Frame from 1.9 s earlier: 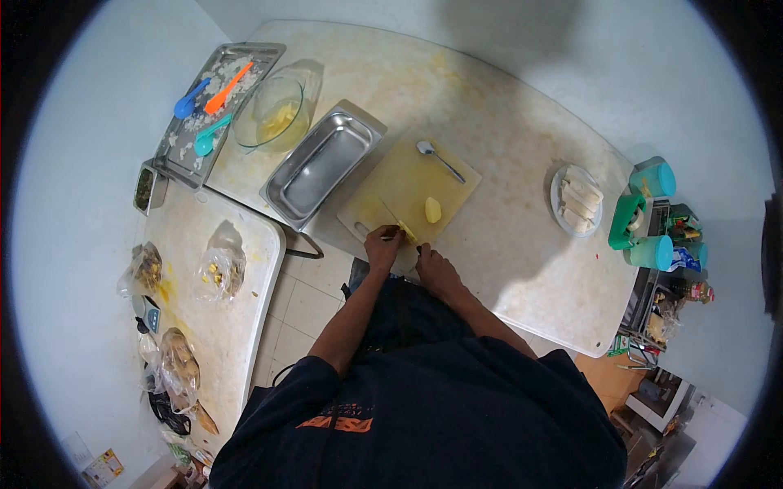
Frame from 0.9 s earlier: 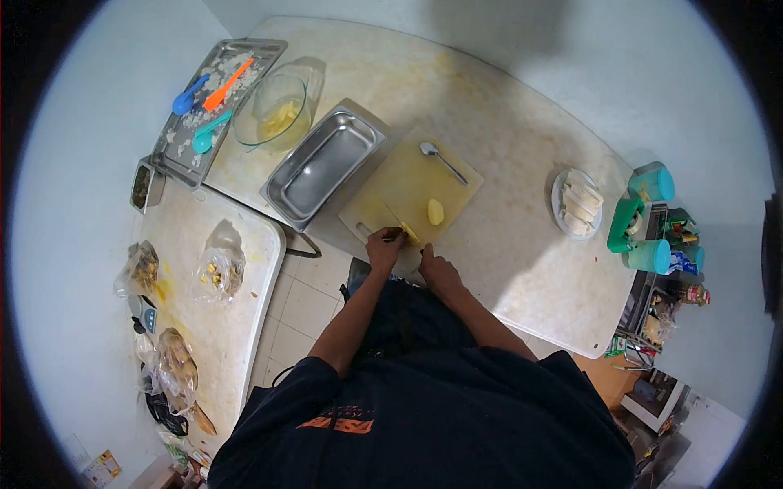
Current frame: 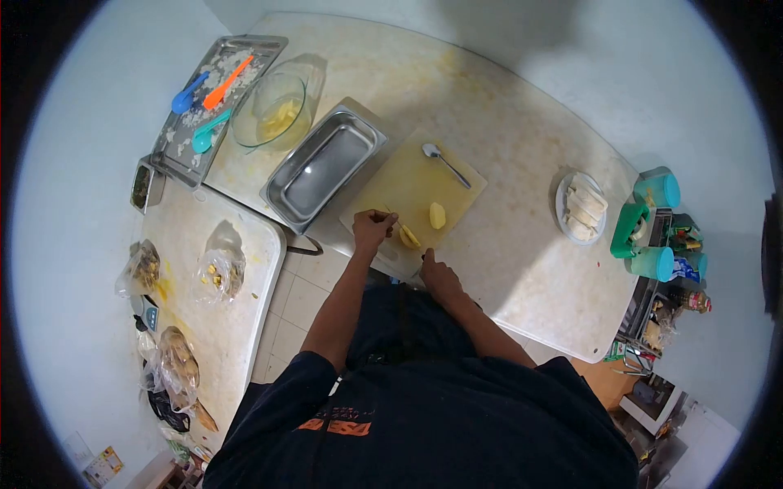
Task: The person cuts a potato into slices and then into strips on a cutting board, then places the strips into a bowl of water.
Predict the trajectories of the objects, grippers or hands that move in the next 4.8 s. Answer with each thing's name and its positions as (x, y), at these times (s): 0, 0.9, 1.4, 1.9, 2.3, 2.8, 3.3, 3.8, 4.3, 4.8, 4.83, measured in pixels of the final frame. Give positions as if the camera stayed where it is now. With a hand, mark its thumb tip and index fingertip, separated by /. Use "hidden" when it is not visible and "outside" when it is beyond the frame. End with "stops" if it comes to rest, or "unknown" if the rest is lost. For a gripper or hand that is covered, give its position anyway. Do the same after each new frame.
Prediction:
kitchen knife with black handle: (411, 241) (416, 235) (417, 224) (425, 225) (421, 240) (420, 236) (420, 236) (410, 243) stops
peeled potato chunk: (404, 238) (404, 238) (402, 221) (390, 224) (395, 228) (400, 236) stops
left hand: (395, 215)/(390, 219) (402, 217)/(390, 217) (410, 221)/(401, 217) (382, 223)/(372, 215) (396, 234)/(401, 223) (397, 239)/(398, 238) (407, 245)/(406, 229) (397, 237)/(394, 231) stops
right hand: (425, 266)/(431, 259) (424, 260)/(434, 253) (420, 249)/(430, 246) (429, 251)/(439, 249) (430, 263)/(441, 257) (428, 263)/(438, 257) (427, 261)/(436, 255) (420, 268)/(428, 261) stops

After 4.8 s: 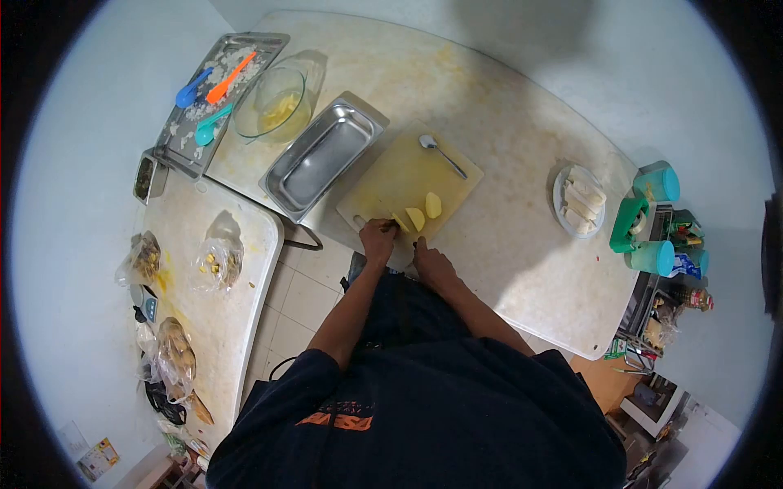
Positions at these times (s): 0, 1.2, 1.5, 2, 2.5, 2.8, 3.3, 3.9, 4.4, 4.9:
kitchen knife with black handle: (404, 231) (405, 232) (407, 233) (404, 229) (401, 233) (403, 235) (401, 234) (422, 228) (412, 235) (411, 231)
right hand: (415, 255)/(422, 247) (415, 255)/(421, 247) (419, 256)/(426, 247) (414, 255)/(423, 246) (412, 259)/(421, 250) (411, 261)/(421, 249) (412, 263)/(419, 249) (430, 252)/(440, 246) (422, 259)/(430, 255) (421, 254)/(428, 254)

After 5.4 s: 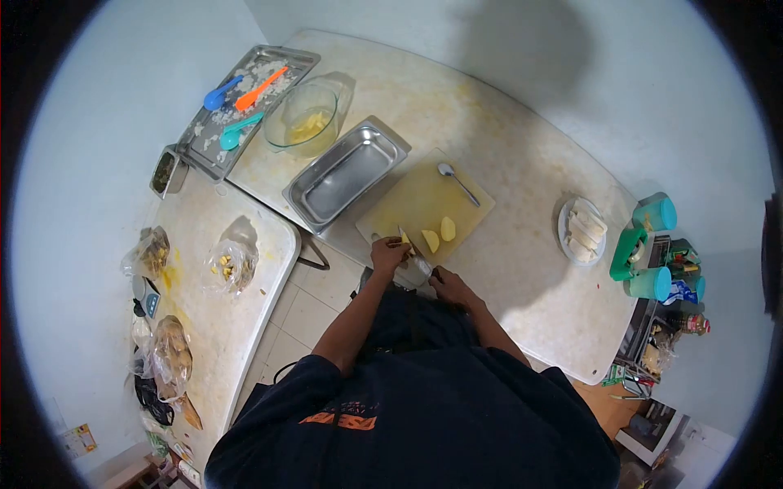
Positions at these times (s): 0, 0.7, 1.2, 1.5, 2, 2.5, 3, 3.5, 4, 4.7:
kitchen knife with black handle: (420, 260) (343, 129) (454, 242) (454, 249) (449, 244) (438, 249) (436, 252) (432, 257) stops
peeled potato chunk: (406, 242) (306, 122) hidden hidden hidden hidden hidden hidden hidden hidden
left hand: (408, 244)/(402, 241) (289, 129)/(294, 132) (417, 240)/(416, 235) (433, 248)/(432, 224) (417, 238)/(400, 234) (418, 250)/(417, 232) (425, 253)/(412, 233) (420, 253)/(416, 239) stops
right hand: (429, 278)/(434, 277) (343, 149)/(349, 152) (453, 266)/(460, 272) (456, 273)/(464, 280) (452, 270)/(460, 273) (443, 273)/(452, 274) (443, 273)/(450, 271) stops

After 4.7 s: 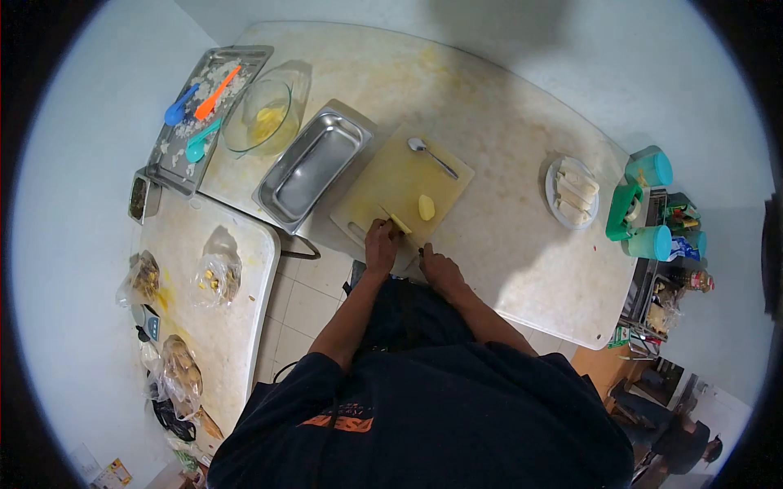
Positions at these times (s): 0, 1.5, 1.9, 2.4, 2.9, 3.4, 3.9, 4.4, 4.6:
left hand: (396, 234)/(393, 222) (396, 232)/(390, 224) (392, 230)/(388, 223) (390, 232)/(387, 224) (390, 231)/(386, 226) (392, 226)/(389, 221) (381, 220)/(376, 218) (389, 221)/(384, 217) (385, 221)/(383, 218)

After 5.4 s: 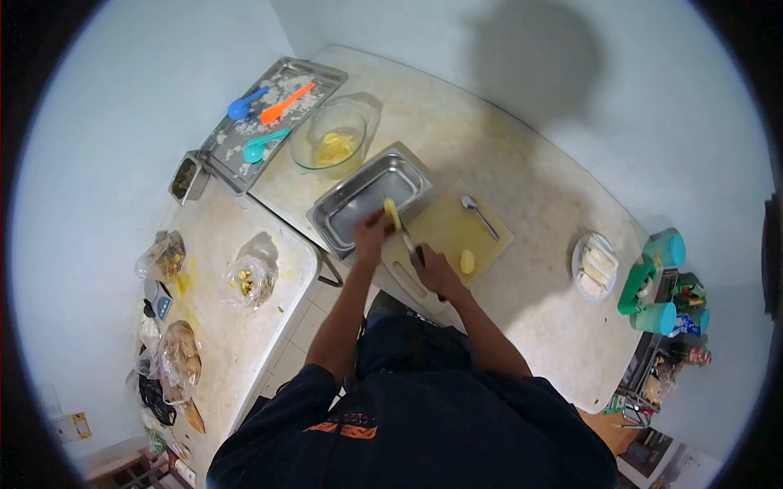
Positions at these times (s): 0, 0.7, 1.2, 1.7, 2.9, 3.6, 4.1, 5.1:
kitchen knife with black handle: (409, 242) (457, 263) (458, 288) (466, 292) (453, 276) (447, 283) (446, 289) (454, 286)
peeled potato slice: (467, 262) (467, 262) (438, 264) (427, 261) (428, 266) stops
left hand: (385, 215)/(388, 212) (409, 245)/(411, 244) (429, 276)/(424, 264) (436, 273)/(431, 250) (437, 276)/(436, 261) (431, 273)/(424, 269) (432, 271)/(425, 267) (438, 281)/(432, 263)
right hand: (412, 255)/(420, 254) (454, 285)/(458, 288) (460, 313)/(467, 314) (468, 318)/(475, 320) (456, 300)/(463, 297) (452, 308)/(459, 305) (451, 313)/(458, 312) (458, 311)/(464, 311)

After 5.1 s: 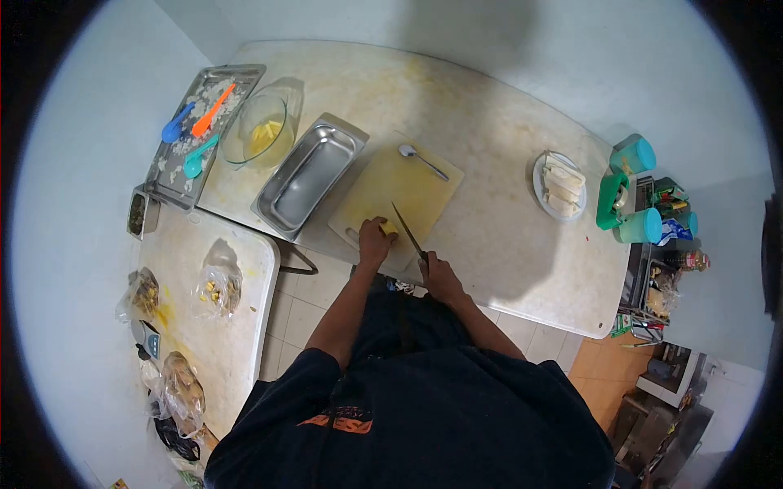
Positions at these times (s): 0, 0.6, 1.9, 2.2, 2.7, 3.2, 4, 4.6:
kitchen knife with black handle: (411, 237) (398, 240) (393, 246) stops
peeled potato slice: (388, 229) (374, 238) (378, 235) stops
left hand: (395, 237)/(384, 220) (377, 243)/(367, 230) (376, 232)/(370, 231) (375, 234)/(369, 231) (373, 234)/(368, 232) (376, 233)/(371, 234) (368, 221)/(364, 234) (365, 232)/(360, 235)
right hand: (421, 262)/(429, 260) (412, 264)/(419, 260) (406, 263)/(414, 258) stops

